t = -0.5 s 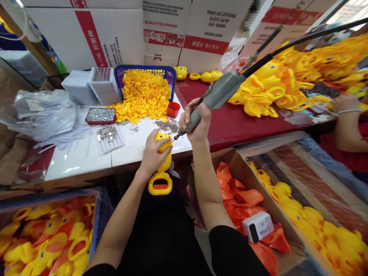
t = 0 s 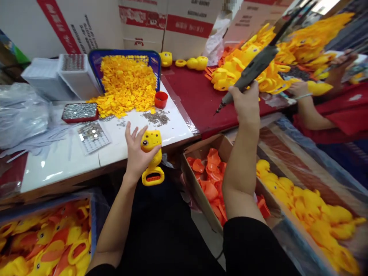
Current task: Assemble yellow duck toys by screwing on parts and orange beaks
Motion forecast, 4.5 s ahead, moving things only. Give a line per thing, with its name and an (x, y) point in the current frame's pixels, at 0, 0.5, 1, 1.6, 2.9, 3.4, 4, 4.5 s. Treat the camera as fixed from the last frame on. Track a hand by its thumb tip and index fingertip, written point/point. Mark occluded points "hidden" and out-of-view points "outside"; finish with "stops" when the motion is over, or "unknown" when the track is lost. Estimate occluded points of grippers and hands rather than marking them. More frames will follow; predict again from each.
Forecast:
grey electric screwdriver: (250, 74) (245, 66) stops
yellow duck toy with handle: (152, 155) (151, 155) (152, 165) (134, 177) (118, 186) (122, 189) (130, 156) (129, 151)
orange lower beak: hidden hidden hidden (155, 166) (155, 170) (159, 177) (139, 121) (139, 119)
left hand: (157, 146)/(149, 130) (157, 149)/(141, 130) (157, 162)/(142, 142) (145, 171)/(133, 147) (138, 186)/(139, 178) (142, 192)/(129, 180) outside unknown

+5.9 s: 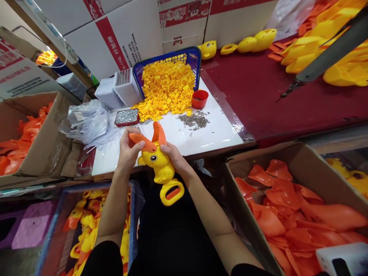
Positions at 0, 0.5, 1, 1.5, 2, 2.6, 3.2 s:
grey electric screwdriver: (332, 54) (332, 54) (332, 54) (332, 54) (332, 54) (266, 36) (264, 27)
yellow duck toy with handle: (162, 169) (157, 167) (161, 180) (171, 184) (163, 155) (164, 147) (164, 147)
orange lower beak: (159, 133) (162, 151) (186, 159) (235, 174) (191, 136) (182, 120) (182, 120)
orange upper beak: (141, 142) (135, 154) (134, 180) (205, 211) (199, 150) (193, 131) (193, 131)
left hand: (147, 142)/(135, 138) (147, 164)/(134, 142) (159, 205)/(141, 163) (198, 210)/(185, 194) (186, 156)/(197, 151) (155, 125)/(153, 124) (158, 129)/(161, 131)
right hand: (159, 145)/(151, 144) (154, 168)/(152, 148) unknown

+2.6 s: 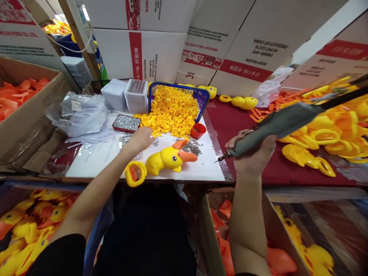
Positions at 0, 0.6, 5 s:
grey electric screwdriver: (276, 126) (289, 131) (284, 176)
left hand: (153, 139)/(152, 137) (154, 143)/(157, 146) (183, 194)/(174, 191)
right hand: (273, 132)/(250, 134) (307, 135)/(251, 134) outside/(247, 160)

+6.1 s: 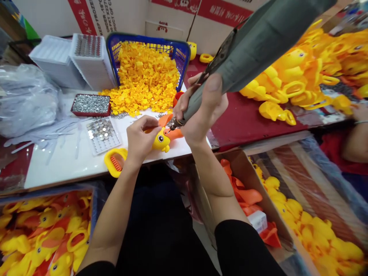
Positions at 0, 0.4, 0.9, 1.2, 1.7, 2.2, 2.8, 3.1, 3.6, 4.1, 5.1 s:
grey electric screwdriver: (247, 57) (233, 55) (231, 55) (224, 58) (207, 60) (254, 51) (234, 56) (231, 59) (238, 65) (246, 60) (235, 58)
yellow duck toy with handle: (148, 144) (147, 142) (146, 142) (146, 144) (147, 147) (148, 150) (144, 151) (144, 151) (146, 152) (147, 148) (143, 148)
left hand: (159, 129)/(157, 125) (159, 128)/(159, 128) (159, 128)/(159, 127) (159, 127)/(158, 127) (159, 128)/(157, 128) (160, 131)/(160, 132) (162, 131)/(161, 133) (162, 131)/(161, 133) (165, 133)/(162, 135) (167, 137)/(161, 128) (167, 137)/(160, 128)
right hand: (215, 72)/(186, 85) (201, 77)/(181, 89) (201, 78)/(184, 89) (195, 70)/(174, 86) (166, 84)/(161, 94) (245, 60)/(193, 76) (237, 77)/(183, 86) (239, 80)/(184, 86) (223, 80)/(182, 91) (213, 82)/(180, 87) (201, 80)/(180, 90)

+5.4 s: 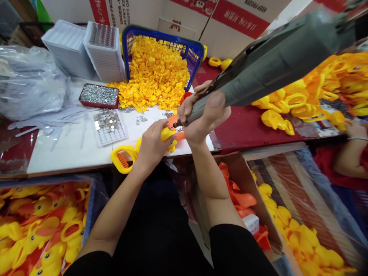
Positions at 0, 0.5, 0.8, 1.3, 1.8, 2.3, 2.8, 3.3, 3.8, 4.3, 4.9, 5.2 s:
grey electric screwdriver: (262, 67) (256, 71) (264, 75) (262, 79) (259, 83) (235, 71) (302, 69) (303, 85) (304, 98) (287, 90) (310, 89) (309, 94)
yellow duck toy with handle: (152, 143) (151, 142) (151, 142) (151, 142) (151, 142) (152, 143) (145, 147) (135, 141) (148, 151) (146, 143) (151, 136) (151, 136)
orange lower beak: (172, 120) (170, 120) (171, 120) (171, 120) (171, 120) (168, 121) (172, 119) (189, 137) (182, 140) (182, 129) (184, 116) (184, 116)
orange upper beak: (180, 136) (179, 135) (178, 135) (178, 135) (178, 135) (175, 134) (181, 135) (189, 127) (190, 153) (190, 147) (196, 133) (196, 133)
left hand: (172, 134)/(169, 124) (172, 133)/(167, 118) (171, 133)/(167, 120) (173, 132)/(167, 119) (171, 132)/(168, 120) (166, 131)/(167, 116) (176, 137)/(170, 122) (165, 147)/(181, 131) (162, 161)/(176, 151) (167, 157)/(177, 145) (133, 118)/(134, 116) (135, 124)/(139, 124)
right hand: (215, 88)/(188, 101) (219, 88)/(193, 94) (218, 93)/(188, 98) (210, 93)/(187, 97) (209, 95)/(182, 100) (190, 96)/(170, 106) (273, 78)/(251, 80) unknown

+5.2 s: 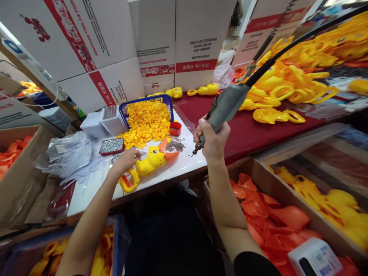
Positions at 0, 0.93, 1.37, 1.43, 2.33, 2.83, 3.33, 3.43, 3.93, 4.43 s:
grey electric screwdriver: (223, 111) (214, 119) (209, 128) (207, 134) (222, 147) (224, 138) (215, 123) (204, 121) (198, 121) (187, 122)
yellow duck toy with handle: (147, 165) (147, 165) (147, 165) (147, 165) (147, 165) (147, 165) (154, 174) stops
orange lower beak: (163, 144) (163, 144) (163, 144) (163, 144) (163, 144) (163, 144) (170, 150) stops
orange upper beak: (171, 156) (171, 156) (171, 156) (171, 156) (171, 156) (171, 156) (178, 162) (176, 161) (175, 159) (173, 160)
right hand: (198, 118)/(203, 122) (198, 121)/(202, 126) (188, 132)/(188, 135) (187, 137)/(185, 139) (196, 159)/(186, 150) (198, 143)/(196, 144) (188, 126)/(191, 130) (179, 126)/(184, 130) (176, 124)/(179, 130) (165, 128)/(171, 136)

